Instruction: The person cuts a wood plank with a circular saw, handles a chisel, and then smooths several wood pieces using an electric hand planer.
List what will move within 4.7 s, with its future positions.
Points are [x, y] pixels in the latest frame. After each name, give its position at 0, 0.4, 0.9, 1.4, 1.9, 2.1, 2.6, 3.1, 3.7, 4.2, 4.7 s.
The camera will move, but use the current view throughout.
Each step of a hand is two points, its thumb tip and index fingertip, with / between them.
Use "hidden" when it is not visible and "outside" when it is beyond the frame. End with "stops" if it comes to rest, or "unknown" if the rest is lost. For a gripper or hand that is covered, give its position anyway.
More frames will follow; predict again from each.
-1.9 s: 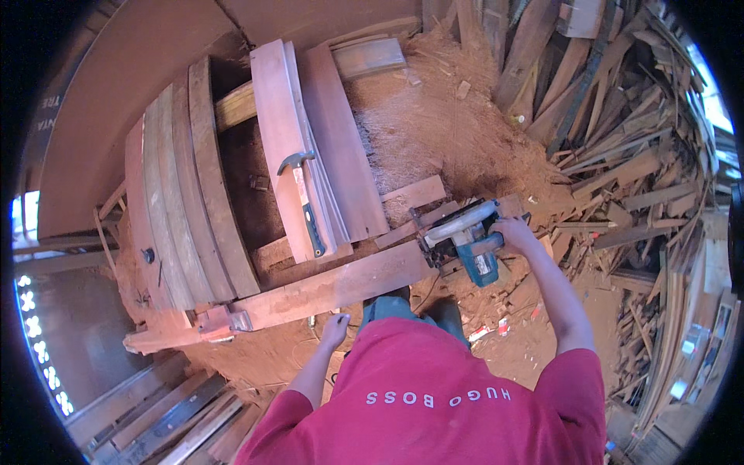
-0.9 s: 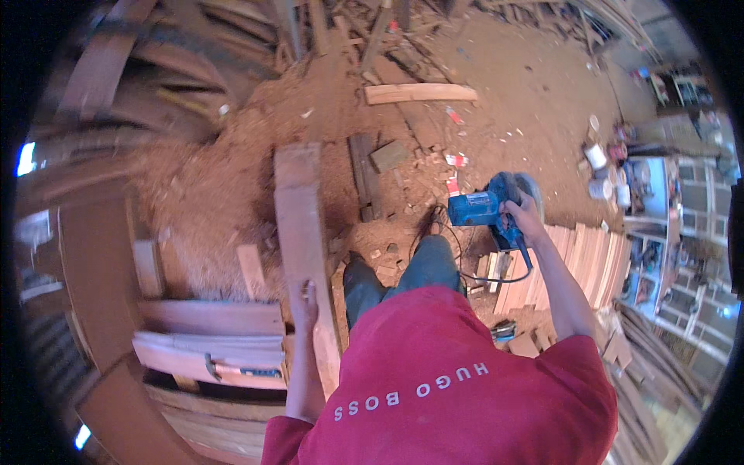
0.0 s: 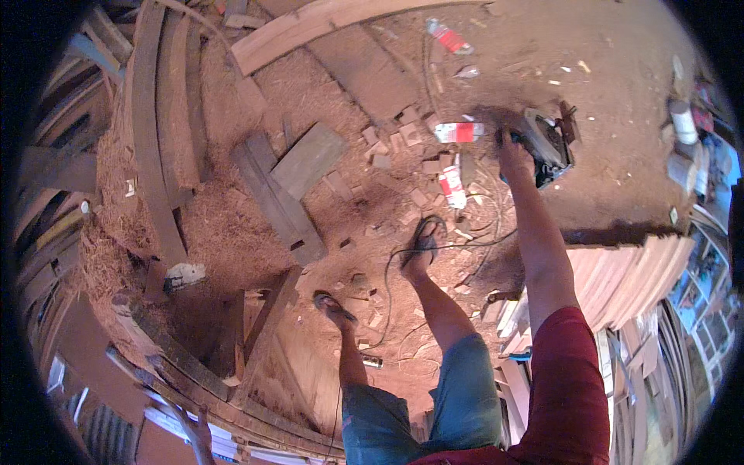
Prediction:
blue circular saw: [543, 145] [498, 154] [498, 154] [498, 154] [498, 154] [498, 154] hidden hidden hidden hidden hidden
left hand: [200, 408]/[167, 396] [211, 405]/[169, 389] [228, 399]/[182, 373] unknown
right hand: [507, 151]/[507, 129] [464, 170]/[465, 157] [447, 272]/[450, 252] [627, 202]/[623, 181] [652, 320]/[651, 308] [646, 372]/[654, 291] [43, 193]/[72, 121] unknown

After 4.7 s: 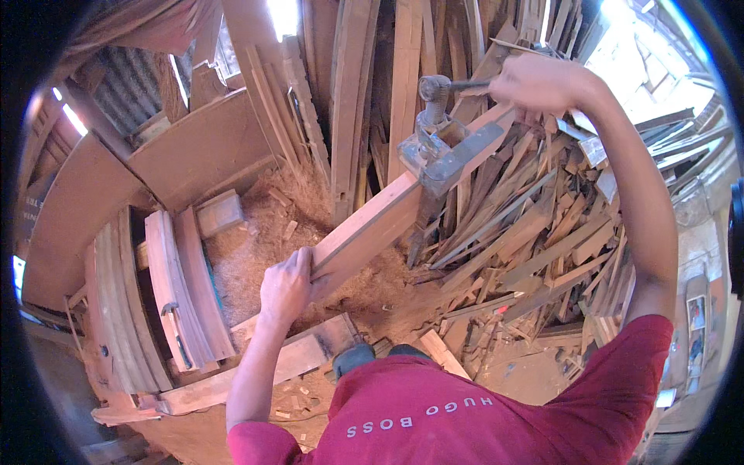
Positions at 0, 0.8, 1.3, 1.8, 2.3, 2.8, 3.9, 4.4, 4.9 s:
wide glued wooden panel: [389, 213] [382, 220] [340, 251] [368, 205] [294, 313] [305, 344] outside outside outside
long metal bar clamp: [434, 169] [436, 174] [412, 169] [463, 176] [469, 147] [431, 160] [431, 160] hidden hidden
left hand: [325, 275]/[305, 262] [326, 283]/[306, 262] [398, 215]/[369, 192] [341, 220]/[326, 212] [274, 351]/[257, 346] [300, 393]/[286, 393] outside outside outside
right hand: [492, 92]/[521, 110] [416, 98]/[427, 83] [394, 92]/[396, 78] [486, 88]/[501, 79] [499, 50]/[505, 34] [454, 157]/[459, 143] [398, 401]/[392, 381] [334, 449]/[324, 445] outside

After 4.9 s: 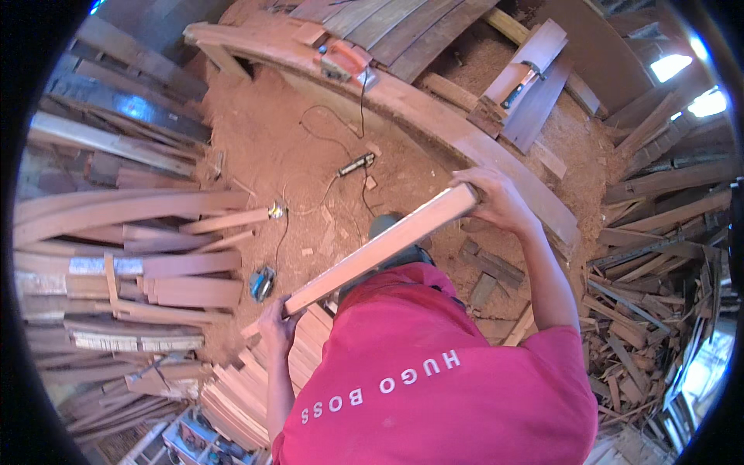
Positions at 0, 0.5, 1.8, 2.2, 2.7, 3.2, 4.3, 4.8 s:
wide glued wooden panel: [372, 253] [286, 131] [241, 30] [233, 39] [231, 37] [231, 37] [239, 49] [241, 53]
wide chisel: hidden hidden outside outside [265, 2] outside [254, 29] [241, 26]
left hand: [305, 312]/[289, 299] [240, 229]/[228, 222] [223, 28]/[217, 29] [226, 54]/[228, 64] [223, 80]/[230, 89] [224, 82]/[230, 92] [242, 66]/[233, 68] [239, 63]/[231, 65]
right hand: [460, 213]/[457, 181] [316, 60]/[306, 33] [276, 33]/[290, 38] [268, 42]/[275, 47] [280, 15]/[283, 12] [274, 5]/[279, 0] [269, 42]/[272, 40] [254, 37]/[258, 35]

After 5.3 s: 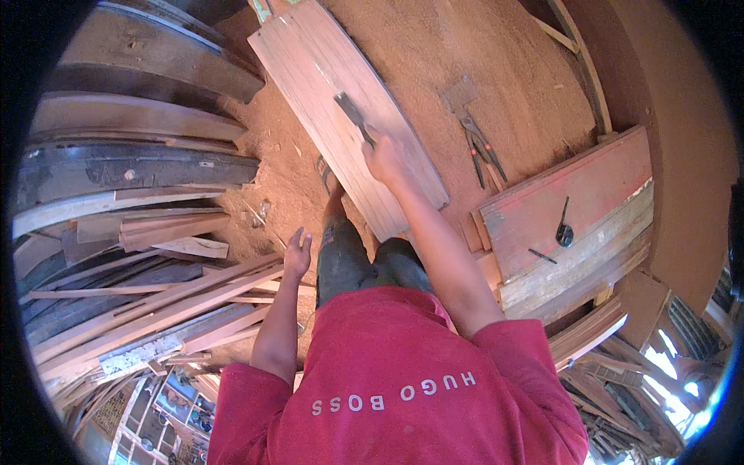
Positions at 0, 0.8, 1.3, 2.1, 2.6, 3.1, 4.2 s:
wide glued wooden panel: [345, 116] [345, 116] [345, 116] [347, 125] [298, 44] [305, 68] [305, 89]
wide chisel: [356, 121] [300, 56] [425, 33] [487, 103] stops
left hand: [307, 234]/[299, 228] [267, 189]/[272, 192] [334, 213]/[333, 210] [357, 235]/[366, 226] [217, 258]/[230, 192] [236, 260]/[251, 205] [242, 277]/[261, 226]
right hand: [368, 153]/[372, 133] [307, 72]/[314, 63] [421, 54]/[435, 59] [510, 285]/[514, 279] [487, 320]/[504, 307] [485, 304]/[502, 293] [489, 341]/[503, 326]

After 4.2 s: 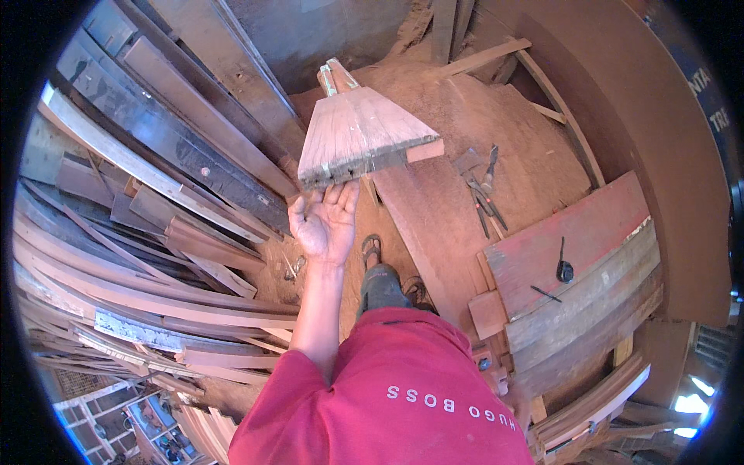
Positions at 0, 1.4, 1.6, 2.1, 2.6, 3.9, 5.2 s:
wide glued wooden panel: [365, 135] [464, 142] [455, 151] [412, 160] [403, 156] [394, 195] [397, 193]
wide chisel: [491, 169] [491, 169] [491, 169] [491, 169] [491, 169] [481, 213] [426, 264]
left hand: [303, 195]/[327, 170] [427, 134]/[451, 149] [426, 158]/[441, 175] [379, 153]/[389, 171] [365, 190]/[390, 209] [371, 254]/[380, 258] [385, 264]/[376, 254]
right hand: [497, 390]/[513, 378] [522, 135]/[544, 149] [563, 219]/[560, 237] [497, 213]/[489, 228] [469, 205]/[463, 210] [489, 244]/[490, 234] [432, 290]/[436, 278]

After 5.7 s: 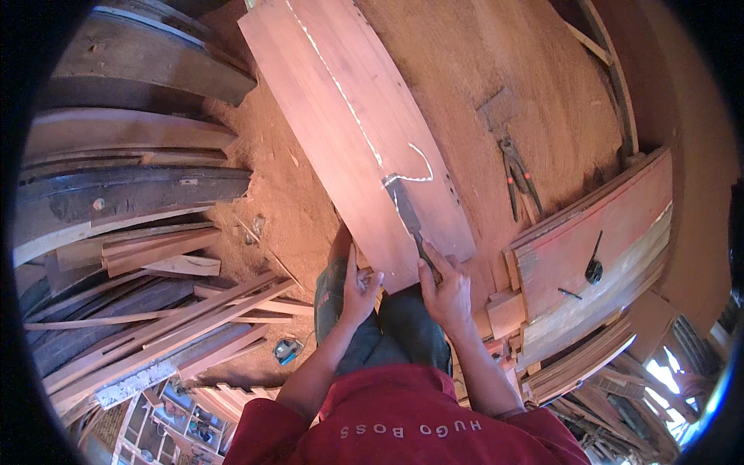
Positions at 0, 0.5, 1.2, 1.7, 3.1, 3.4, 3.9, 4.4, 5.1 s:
wide glued wooden panel: [358, 139] [358, 124] [373, 122] [358, 132] [478, 417] outside outside [498, 464] [434, 313]
wide chisel: [410, 221] [343, 97] [490, 42] [520, 54] stops
left hand: [381, 273]/[354, 244] [387, 280]/[372, 250] [398, 284]/[392, 262] [395, 279]/[400, 274] outside/[392, 436] outside outside outside [396, 376]/[397, 342]
right hand: [423, 257]/[426, 237] [359, 134]/[366, 118] [485, 61]/[496, 66] [515, 108]/[524, 96] [500, 380]/[510, 371] [491, 378]/[498, 371] [490, 372]/[493, 366] [486, 371]/[489, 365] [500, 398]/[503, 390]

